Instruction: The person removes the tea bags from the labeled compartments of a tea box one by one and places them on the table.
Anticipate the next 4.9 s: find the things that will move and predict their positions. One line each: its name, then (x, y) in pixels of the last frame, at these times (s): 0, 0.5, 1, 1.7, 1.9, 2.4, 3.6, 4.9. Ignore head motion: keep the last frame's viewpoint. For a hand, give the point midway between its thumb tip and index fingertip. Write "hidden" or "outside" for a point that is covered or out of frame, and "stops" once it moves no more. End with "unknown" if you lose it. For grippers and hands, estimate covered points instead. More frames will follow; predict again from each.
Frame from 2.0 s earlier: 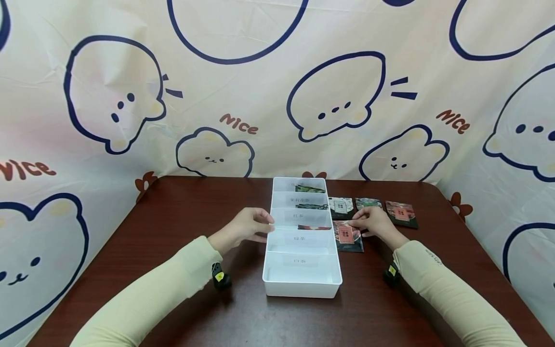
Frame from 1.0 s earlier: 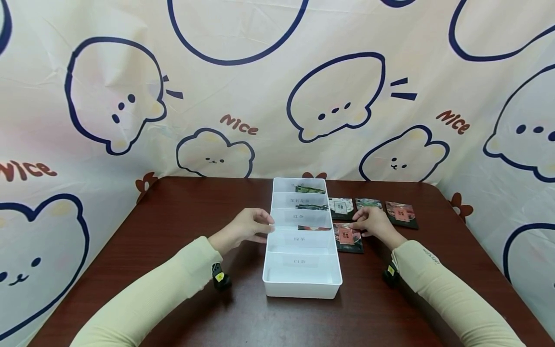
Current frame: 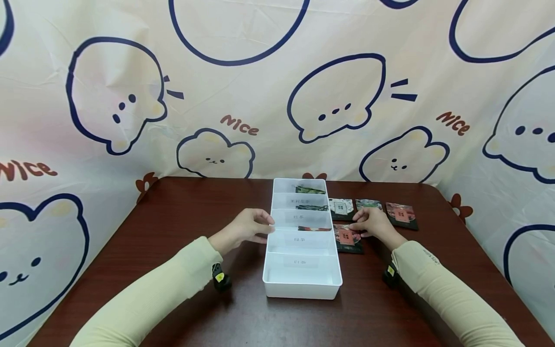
red tea bag: (315, 228) (315, 228) (315, 228) (315, 228) (313, 229) (314, 228) (328, 207) (378, 224)
right hand: (347, 223) (346, 202) (332, 201) (321, 225) (319, 228) (318, 231) (337, 194) (382, 208)

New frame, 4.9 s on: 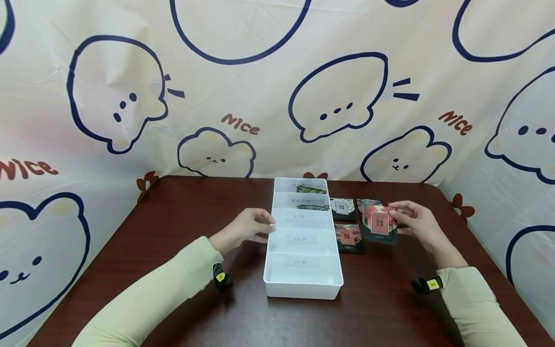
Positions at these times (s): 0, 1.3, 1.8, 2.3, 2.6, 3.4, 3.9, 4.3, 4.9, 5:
red tea bag: (379, 224) (382, 241) (381, 241) (380, 242) (380, 243) (375, 241) stops
right hand: (384, 208) (381, 227) (382, 227) (381, 229) (381, 229) (369, 205) (343, 193) (328, 194) (319, 204) (319, 206)

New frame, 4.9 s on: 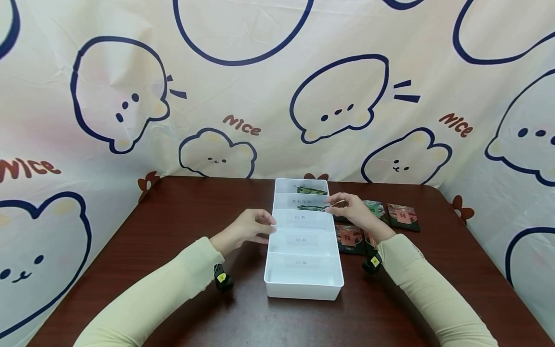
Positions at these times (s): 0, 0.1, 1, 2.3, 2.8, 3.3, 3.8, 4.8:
teal floral tea bag: (313, 207) (313, 207) (313, 205) (317, 198) (342, 190) (367, 200) (390, 223) (418, 243)
right hand: (320, 205) (319, 207) (318, 209) (327, 185) (348, 172) (375, 183) (395, 204) (417, 225)

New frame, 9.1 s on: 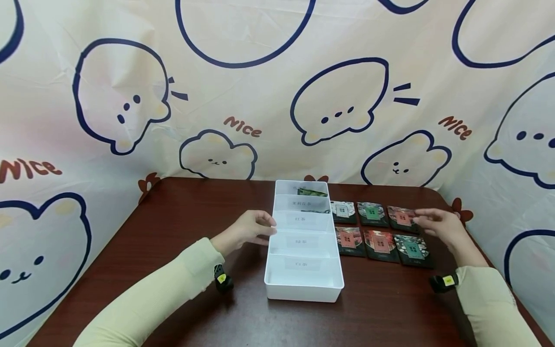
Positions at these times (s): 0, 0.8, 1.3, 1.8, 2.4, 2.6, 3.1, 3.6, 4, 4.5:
teal floral tea bag: (317, 212) (317, 212) (317, 212) (315, 212) (313, 205) (312, 198) (329, 190) (346, 200) (364, 220) (363, 250)
right hand: (407, 214) (333, 195) (319, 209) (317, 213) (319, 204) (320, 196) (336, 175) (354, 184) (370, 205) (364, 234)

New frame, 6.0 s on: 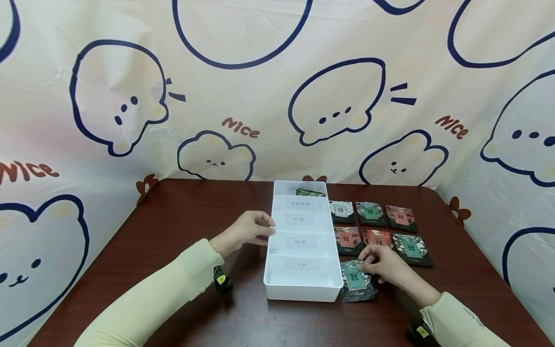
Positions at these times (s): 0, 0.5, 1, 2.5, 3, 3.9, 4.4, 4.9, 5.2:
right hand: (353, 264) (352, 267) (352, 267) (333, 186) (319, 180) (314, 196) (315, 196) (316, 191) (317, 184)

